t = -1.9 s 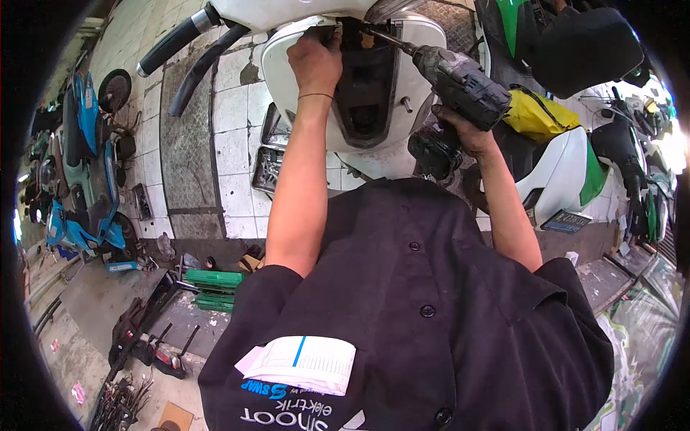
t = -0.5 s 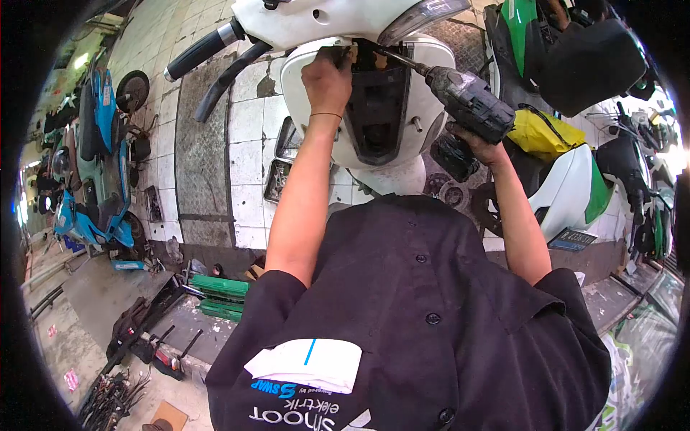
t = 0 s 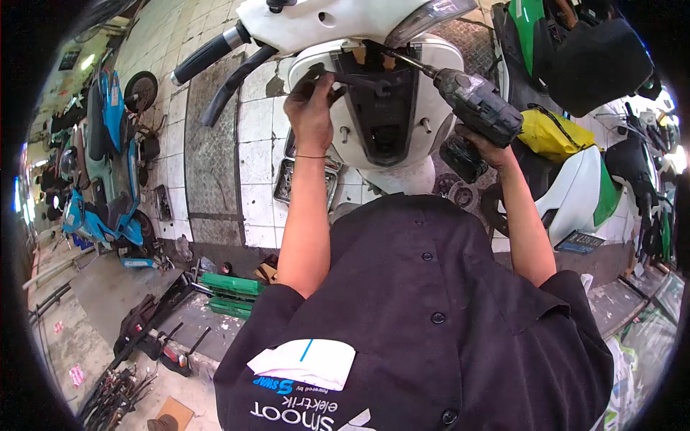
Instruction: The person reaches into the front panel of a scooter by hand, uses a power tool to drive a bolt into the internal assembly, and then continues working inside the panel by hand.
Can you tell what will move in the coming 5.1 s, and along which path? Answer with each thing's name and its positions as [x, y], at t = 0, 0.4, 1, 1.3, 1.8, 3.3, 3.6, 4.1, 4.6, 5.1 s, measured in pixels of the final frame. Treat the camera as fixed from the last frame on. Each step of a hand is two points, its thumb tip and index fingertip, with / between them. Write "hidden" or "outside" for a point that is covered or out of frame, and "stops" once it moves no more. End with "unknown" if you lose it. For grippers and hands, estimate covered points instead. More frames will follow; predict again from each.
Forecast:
grey cordless impact wrench: [478, 110] [478, 110] [479, 111] [477, 114] [477, 115] [481, 116] [490, 123] [488, 124] [498, 126] [495, 125]
dark open-ended spanner: [354, 82] [359, 83] [345, 65] [347, 60] [349, 55] [344, 59] hidden hidden hidden hidden
long steel socket extension: [409, 60] [409, 62] [411, 62] [411, 62] [411, 61] [412, 63] [418, 66] [418, 66] [425, 62] [424, 63]
left hand: [332, 75]/[324, 65] [339, 75]/[334, 67] [348, 68]/[346, 62] [351, 64]/[349, 58] [359, 56]/[351, 53] [354, 54]/[340, 44] [355, 56]/[350, 46] [357, 53]/[352, 45] stops
right hand: [460, 130]/[462, 111] [460, 131]/[461, 112] [461, 131]/[462, 113] [457, 134]/[460, 115] [458, 133]/[460, 116] [458, 136]/[461, 118] [461, 143]/[465, 127] [458, 144]/[467, 124] [466, 145]/[472, 129] [465, 144]/[473, 126]

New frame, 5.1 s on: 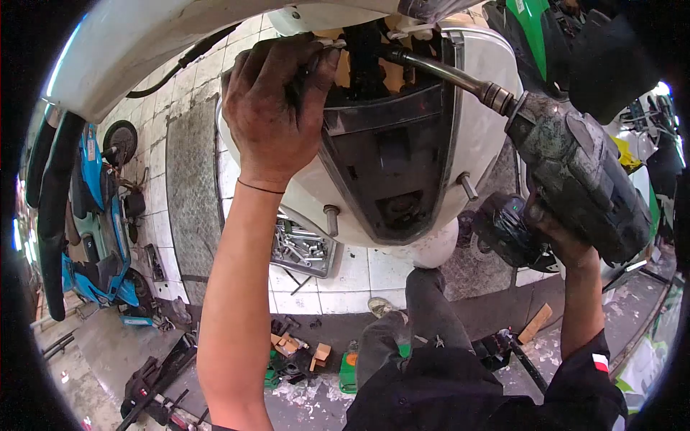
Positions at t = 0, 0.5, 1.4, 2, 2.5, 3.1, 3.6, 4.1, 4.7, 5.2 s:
dark open-ended spanner: hidden [319, 64] [328, 71] [316, 75] [299, 75] [302, 73] hidden hidden hidden hidden
left hand: [335, 59]/[319, 49] [329, 63]/[321, 47] [324, 88]/[305, 60] [323, 71]/[315, 57] [330, 64]/[310, 56] [331, 63]/[320, 62] [331, 65]/[304, 54] [329, 54]/[311, 50] [325, 55]/[315, 48] [321, 58]/[315, 46]
right hand: [532, 216]/[536, 178] [538, 215]/[545, 182] [574, 199]/[555, 181] [576, 202]/[564, 177] [563, 205]/[558, 176] [536, 216]/[545, 180] [532, 216]/[536, 189] [540, 216]/[544, 187] [540, 212]/[548, 185] [541, 204]/[548, 177]

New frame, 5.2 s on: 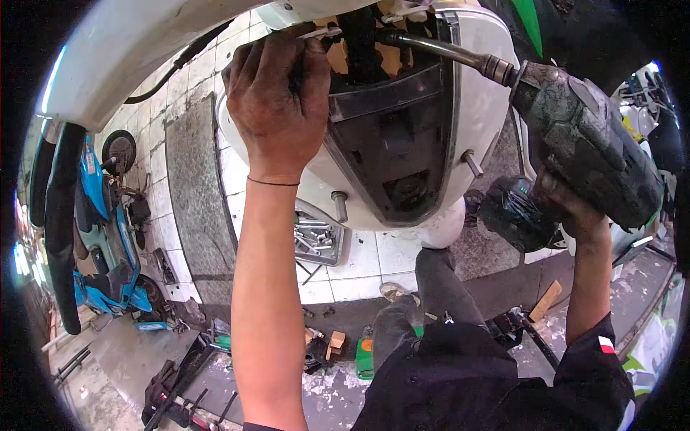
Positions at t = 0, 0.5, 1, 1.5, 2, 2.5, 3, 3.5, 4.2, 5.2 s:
grey cordless impact wrench: [584, 149] [588, 141] [585, 143] [585, 156] [531, 179] [474, 236] [465, 251] [574, 159] [573, 145] [561, 149]
long steel socket extension: [450, 52] [447, 48] [450, 51] [442, 53] [444, 52] [411, 54] [413, 49] [472, 55] [460, 52] [475, 56]
left hand: [316, 47]/[308, 36] [318, 44]/[311, 34] [318, 47]/[311, 33] [321, 43]/[310, 32] [316, 48]/[294, 36] [304, 45]/[278, 35] [325, 43]/[299, 35] [320, 45]/[314, 29] stops
right hand: [546, 180]/[551, 153] [553, 178]/[556, 147] [550, 175]/[555, 140] [546, 183]/[548, 152] [534, 174]/[525, 139] [519, 135]/[510, 106] [521, 133]/[511, 103] [558, 172]/[555, 130] [542, 171]/[543, 126] [560, 144]/[555, 92]

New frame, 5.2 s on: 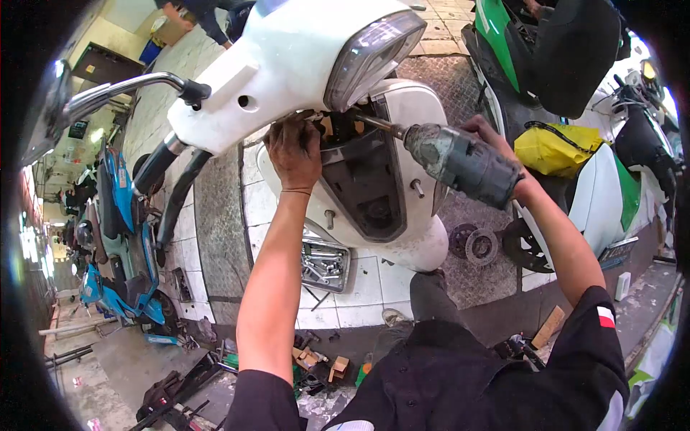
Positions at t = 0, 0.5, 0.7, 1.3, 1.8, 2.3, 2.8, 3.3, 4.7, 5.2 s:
grey cordless impact wrench: [461, 165] [466, 163] [515, 182] [480, 298] [415, 347] [248, 296] [304, 250] [244, 256] hidden hidden
dark open-ended spanner: hidden [273, 152] [280, 183] hidden hidden hidden hidden hidden hidden hidden
long steel socket extension: [379, 124] [371, 119] [355, 129] [344, 144] [332, 300] [299, 284] [307, 269] hidden hidden hidden
left hand: [311, 123]/[306, 113] [295, 156]/[280, 150] [272, 199]/[265, 198] [371, 120]/[396, 134] [353, 311]/[364, 318] [315, 285]/[317, 289] [313, 274]/[310, 274] [259, 266]/[256, 253] unknown
right hand: [462, 162]/[460, 127] [475, 178]/[466, 130] [525, 167]/[518, 139] [527, 264]/[525, 238] [487, 282]/[475, 247] [332, 286]/[330, 266] [322, 247]/[323, 232] [436, 281]/[444, 271] unknown

